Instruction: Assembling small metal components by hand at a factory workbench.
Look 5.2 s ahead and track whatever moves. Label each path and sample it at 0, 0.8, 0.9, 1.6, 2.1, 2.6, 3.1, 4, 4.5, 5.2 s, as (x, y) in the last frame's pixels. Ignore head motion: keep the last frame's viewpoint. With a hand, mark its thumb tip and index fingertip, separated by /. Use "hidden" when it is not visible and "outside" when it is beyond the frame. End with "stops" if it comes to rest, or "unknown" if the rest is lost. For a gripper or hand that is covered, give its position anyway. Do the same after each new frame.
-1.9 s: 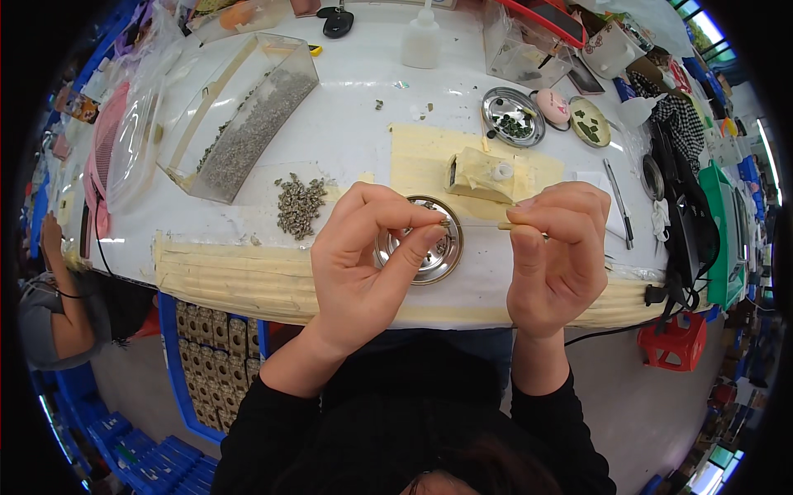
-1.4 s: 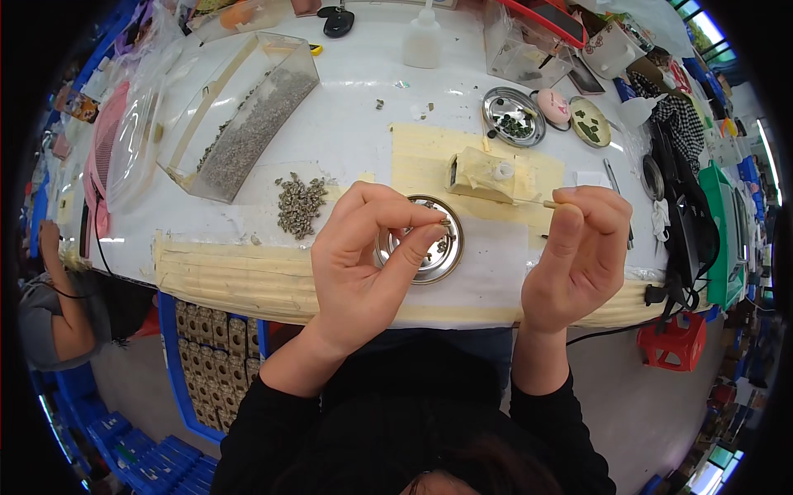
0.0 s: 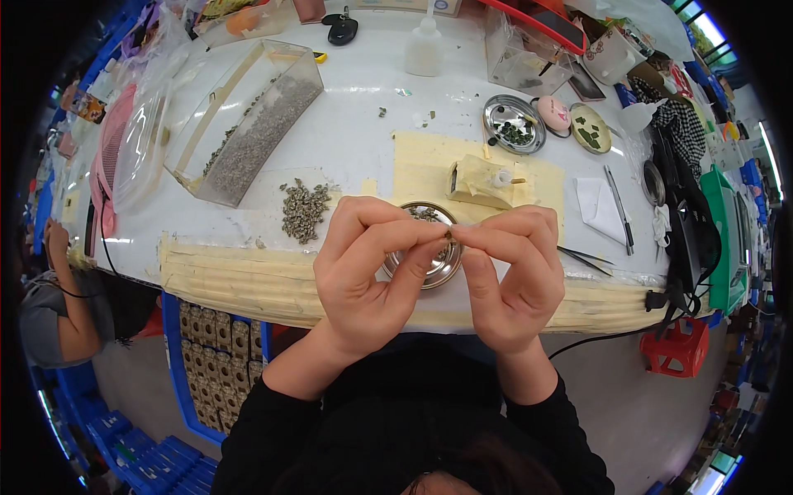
small metal component: (449, 233) (447, 244) (450, 241) (456, 238) (450, 248) (446, 244) (460, 256) (446, 237) (452, 241) (453, 242)
left hand: (432, 243)/(434, 228) (434, 244)/(439, 229) (434, 244)/(437, 228) (436, 245)/(442, 230) (435, 245)/(436, 233) (442, 251)/(441, 241) (448, 264)/(455, 251) (434, 249)/(435, 231) (438, 248)/(440, 232) (436, 249)/(442, 231)
right hand: (454, 250)/(458, 232) (442, 252)/(453, 238) (447, 251)/(458, 234) (446, 251)/(463, 239) (439, 255)/(449, 234) (444, 265)/(446, 239) (461, 256)/(449, 240) (452, 252)/(458, 238) (455, 254)/(455, 240) (449, 258)/(450, 239)

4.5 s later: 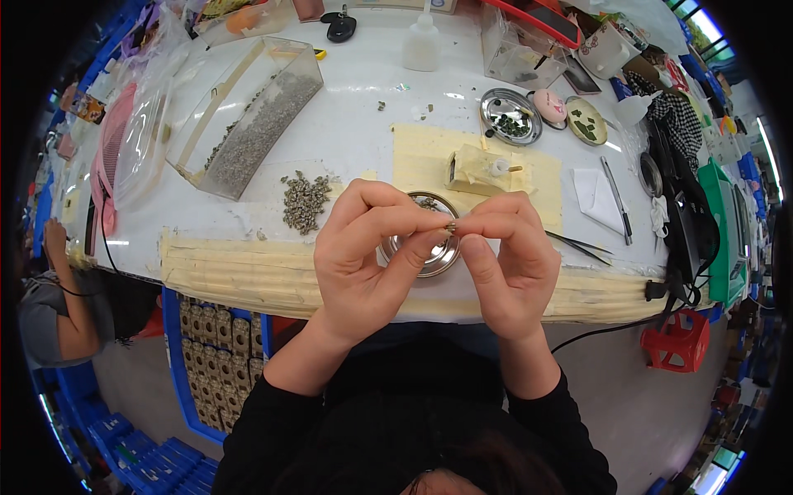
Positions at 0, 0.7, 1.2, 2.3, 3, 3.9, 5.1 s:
right hand: (455, 241)/(455, 227) (449, 245)/(450, 226) (461, 244)/(461, 230) (450, 241)/(459, 225) (453, 241)/(458, 233) (447, 243)/(452, 236) (468, 225)/(469, 218)

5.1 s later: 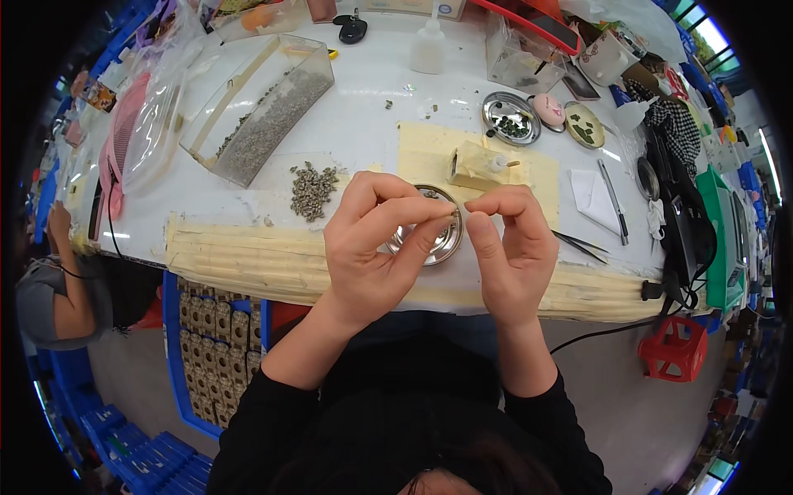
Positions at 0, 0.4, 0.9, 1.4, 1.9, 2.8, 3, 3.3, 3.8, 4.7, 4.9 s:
small metal component: (454, 213) (436, 221) (435, 226) (434, 220) (422, 214) hidden hidden hidden hidden hidden hidden
small metal component: hidden hidden hidden hidden hidden hidden hidden hidden (393, 199) (455, 218) (456, 221)
left hand: (443, 225)/(446, 207) (425, 232)/(428, 218) (423, 235)/(426, 220) (418, 229)/(420, 215) (410, 224)/(411, 212) (308, 190)/(304, 180) (327, 167)/(324, 161) (338, 184)/(335, 178) (376, 199)/(387, 187) (440, 231)/(445, 211) (443, 231)/(446, 218)
right hand: (468, 214)/(469, 208) (483, 209)/(458, 214) (461, 221)/(440, 219) (464, 223)/(436, 219) (479, 202)/(457, 193) (492, 205)/(465, 205) (493, 206)/(467, 206) (490, 208)/(463, 208) (453, 225)/(450, 212) (457, 219)/(467, 221) (458, 222)/(469, 221)

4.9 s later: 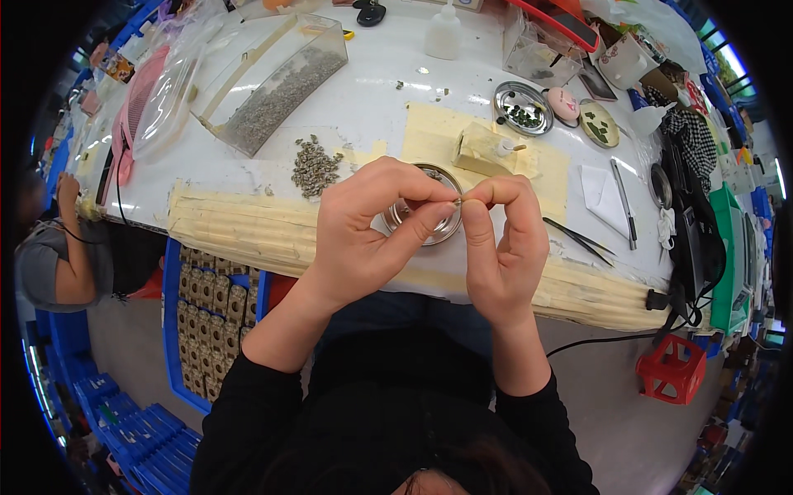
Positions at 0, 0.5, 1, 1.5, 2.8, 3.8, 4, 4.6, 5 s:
needle applicator with tan handle: (519, 147) (519, 147) (519, 147) (519, 147) (519, 147) (519, 147) (519, 147) (525, 149) (528, 183)
small metal component: (457, 200) (462, 201) (446, 182) (439, 180) (446, 189) (451, 199) (451, 199) (442, 191) (446, 196)
left hand: (442, 211)/(447, 196) (436, 204)/(449, 194) (430, 188)/(431, 178) (426, 187)/(424, 175) (430, 197)/(434, 182) (432, 207)/(440, 191) (432, 206)/(440, 190) (428, 200)/(431, 184) (429, 202)/(433, 187)
right hand: (459, 202)/(470, 202) (461, 201)/(470, 205) (459, 205)/(456, 180) (449, 209)/(447, 182) (456, 205)/(456, 191) (460, 201)/(458, 198) (459, 200)/(457, 196) (525, 155)/(535, 146) (518, 179)/(530, 171)

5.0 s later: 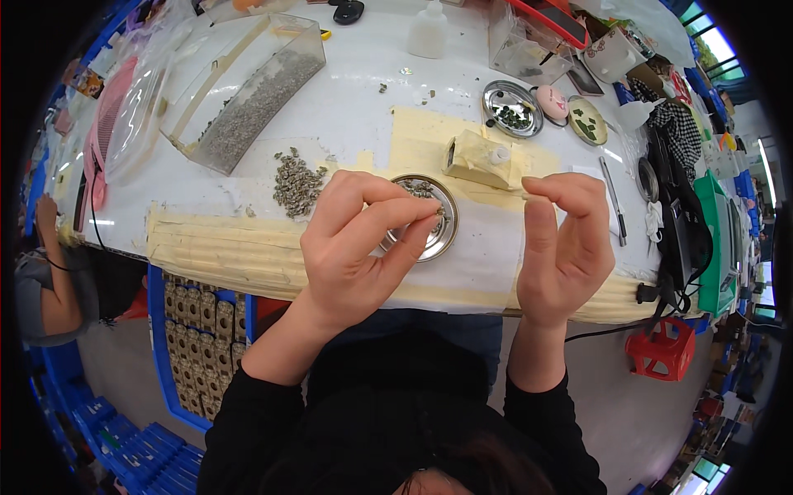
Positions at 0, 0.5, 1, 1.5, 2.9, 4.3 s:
needle applicator with tan handle: (525, 197) (500, 210) (498, 209) (504, 206) (515, 156) (515, 156)
right hand: (515, 192)/(527, 185) (487, 206)/(498, 203) (486, 204)/(496, 202) (493, 202)/(502, 199) (446, 228)/(439, 216) (437, 242)/(429, 223)

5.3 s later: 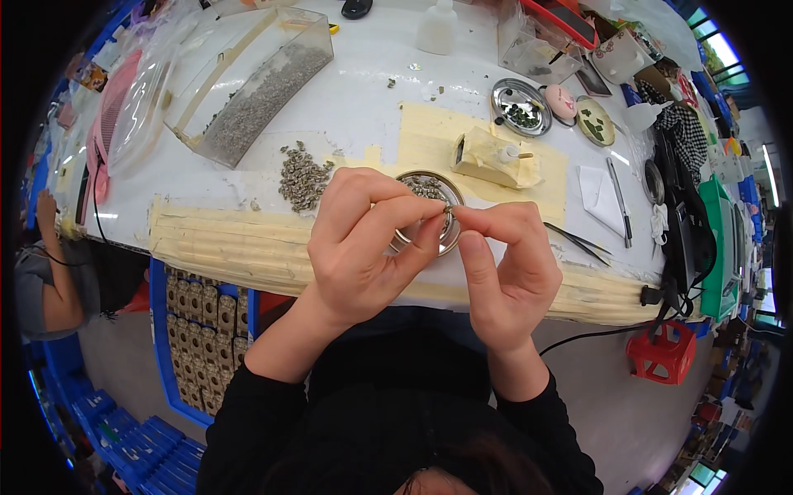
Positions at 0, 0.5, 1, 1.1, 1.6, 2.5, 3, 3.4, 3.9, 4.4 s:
small metal component: (447, 210) (447, 217) (460, 222) (457, 225) (458, 215) (450, 213) (469, 248) (462, 229) (460, 223) (454, 220)
left hand: (432, 218)/(432, 204) (434, 222)/(436, 206) (440, 231)/(447, 216) (438, 230)/(444, 215) (438, 222)/(447, 208) (434, 222)/(441, 210) (430, 248)/(457, 242) (437, 234)/(449, 218) (435, 233)/(447, 214) (440, 227)/(444, 214)
right hand: (458, 232)/(463, 209) (445, 224)/(455, 209) (467, 225)/(460, 221) (469, 225)/(461, 222) (460, 223)/(462, 214) (454, 234)/(456, 209) (474, 246)/(454, 234) (461, 234)/(473, 223) (455, 235)/(466, 223) (451, 235)/(460, 216)

